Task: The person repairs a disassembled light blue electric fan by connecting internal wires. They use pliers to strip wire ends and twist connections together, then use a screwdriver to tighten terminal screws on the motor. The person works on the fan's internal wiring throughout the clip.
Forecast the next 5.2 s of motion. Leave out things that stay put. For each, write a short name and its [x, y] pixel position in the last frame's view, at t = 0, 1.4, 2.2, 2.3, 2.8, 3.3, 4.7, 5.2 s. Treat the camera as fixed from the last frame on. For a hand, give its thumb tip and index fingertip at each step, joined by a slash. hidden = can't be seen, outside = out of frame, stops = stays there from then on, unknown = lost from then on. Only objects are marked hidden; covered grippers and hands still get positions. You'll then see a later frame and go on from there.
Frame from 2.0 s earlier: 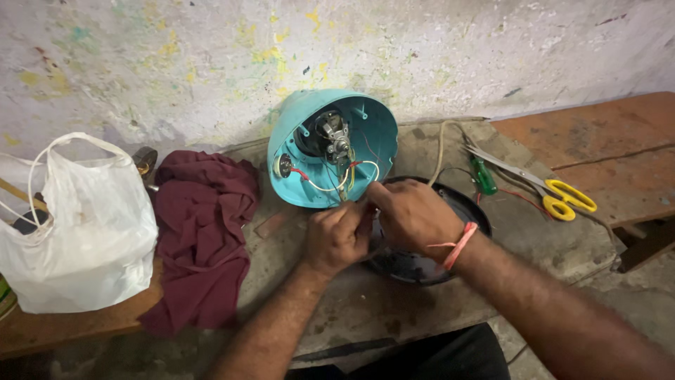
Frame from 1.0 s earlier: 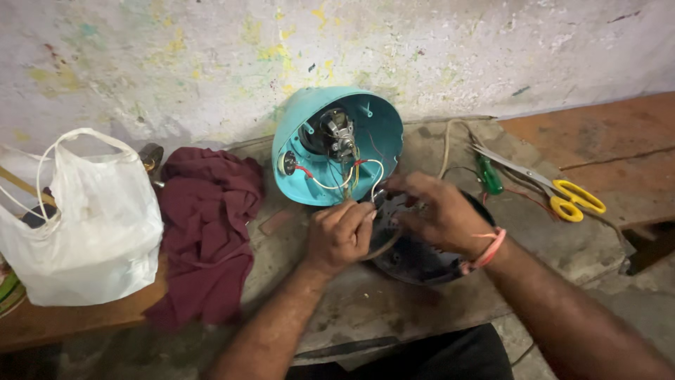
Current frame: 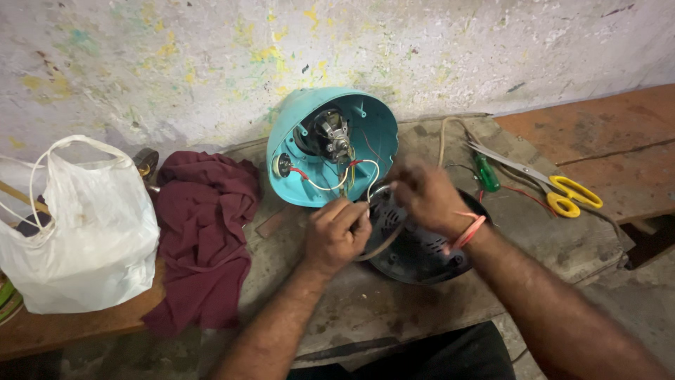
left hand: [366, 211]/[365, 206] [358, 200]/[356, 193] [363, 207]/[360, 201] [364, 207]/[360, 201] [365, 205]/[362, 202] [366, 204]/[362, 201] [370, 201]/[367, 196] [372, 200]/[367, 197]
right hand: [395, 184]/[394, 179] [484, 153]/[493, 142] [479, 167]/[491, 157] [480, 168]/[490, 158] [480, 167]/[490, 157] [480, 168]/[491, 158] [481, 168]/[492, 160] [478, 158]/[485, 150]

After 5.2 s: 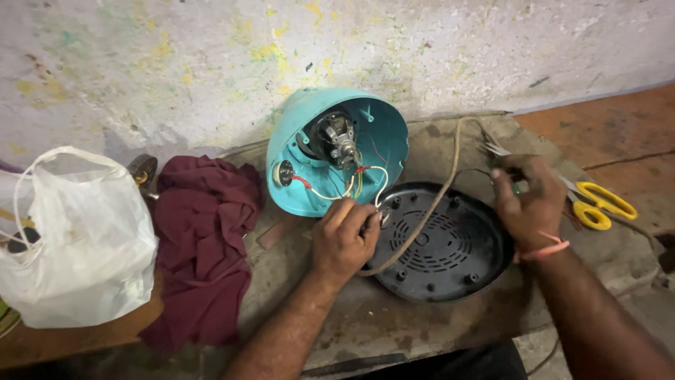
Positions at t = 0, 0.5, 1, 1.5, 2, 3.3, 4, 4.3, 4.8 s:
left hand: [378, 215]/[373, 211] [376, 217]/[373, 210] [373, 217]/[376, 200] [370, 215]/[378, 198] [368, 210]/[374, 197] [382, 206]/[378, 199] [390, 220]/[380, 210] [389, 218]/[378, 216] [385, 215]/[381, 209]
right hand: [496, 168]/[504, 160] [394, 211]/[384, 199] [400, 210]/[388, 203] [395, 215]/[387, 205] [396, 217]/[394, 211] [395, 215]/[397, 212] [393, 217]/[393, 210] [390, 218]/[393, 211] [391, 205]/[387, 195]

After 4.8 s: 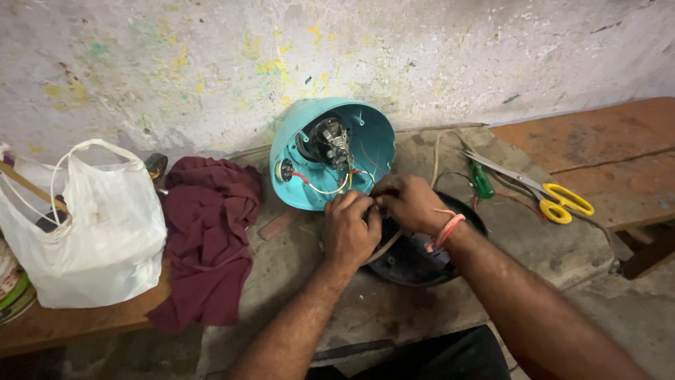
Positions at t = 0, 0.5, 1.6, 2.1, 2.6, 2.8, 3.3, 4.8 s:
left hand: [376, 207]/[372, 202] [369, 196]/[371, 195] [373, 211]/[366, 196] [375, 206]/[367, 193] [375, 205]/[373, 198] [371, 201]/[373, 199] stops
right hand: [381, 199]/[377, 191] [388, 203]/[385, 197] [388, 198]/[377, 177] [386, 201]/[378, 194] [387, 202]/[385, 196] [391, 208]/[384, 202] [384, 208]/[384, 208] [382, 198]/[380, 190]

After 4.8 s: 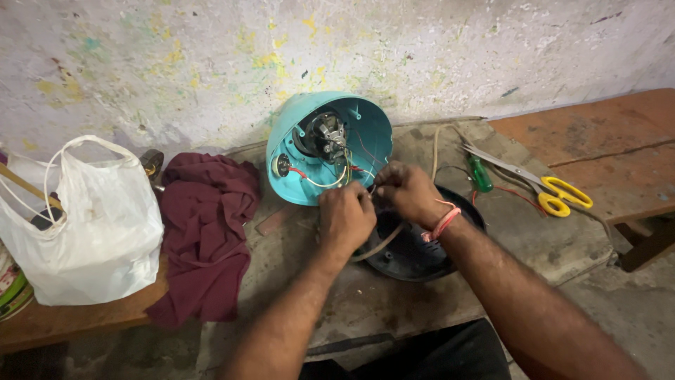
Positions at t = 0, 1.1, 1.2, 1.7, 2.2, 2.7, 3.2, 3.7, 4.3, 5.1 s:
left hand: [367, 194]/[365, 197] [369, 206]/[363, 174] [369, 207]/[364, 172] [373, 208]/[351, 159] [375, 199]/[370, 189] [371, 190]/[369, 189] [366, 197]/[365, 191] [380, 202]/[368, 201] [368, 193]/[366, 193] [355, 199]/[354, 176]
right hand: [380, 192]/[378, 184] [391, 195]/[372, 170] [389, 194]/[370, 171] [385, 198]/[367, 170] [380, 197]/[380, 177] [375, 197]/[381, 182] [394, 190]/[389, 172] [374, 188]/[374, 189] [379, 188]/[380, 186] [388, 196]/[374, 181]

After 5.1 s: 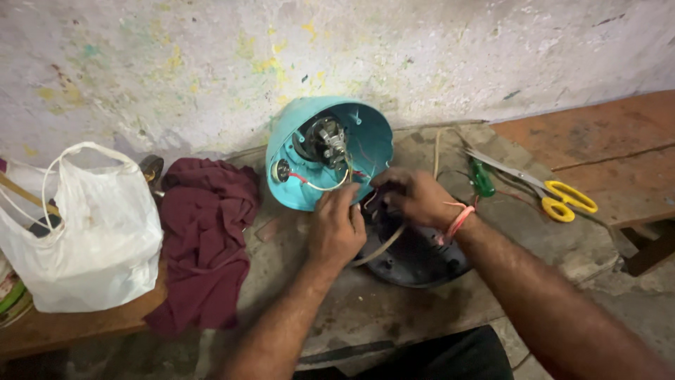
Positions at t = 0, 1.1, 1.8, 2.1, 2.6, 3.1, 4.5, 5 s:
small black switch with white wire: [370, 203] [358, 209] [358, 209] [358, 208] [355, 210] stops
left hand: [357, 205]/[356, 183] [341, 215]/[344, 199] [361, 219]/[350, 201] [358, 219]/[348, 200] [352, 219]/[347, 204] [352, 221]/[347, 201] [352, 220]/[350, 210] [350, 222]/[345, 205]
right hand: [390, 202]/[376, 187] [383, 210]/[369, 205] [374, 205]/[385, 204] [373, 191]/[386, 193] [383, 215]/[368, 206] [376, 210]/[370, 201] [390, 219]/[370, 203] [371, 210]/[379, 201]

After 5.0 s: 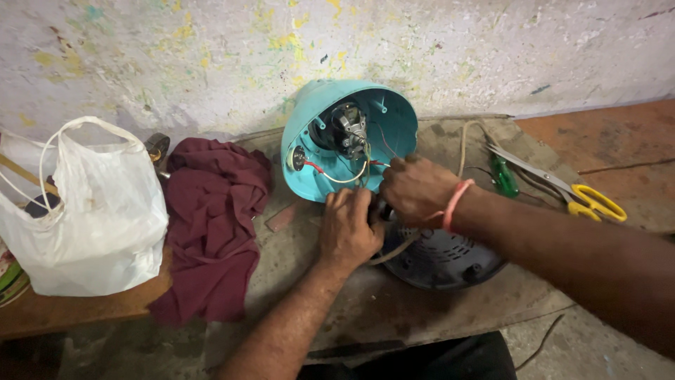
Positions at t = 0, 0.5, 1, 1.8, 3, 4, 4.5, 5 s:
right hand: [394, 203]/[404, 194] [412, 186]/[396, 182] [412, 201]/[403, 191] [396, 195]/[398, 192] [412, 208]/[397, 195] [408, 198]/[393, 188] [411, 205]/[400, 195] [396, 200]/[401, 192]

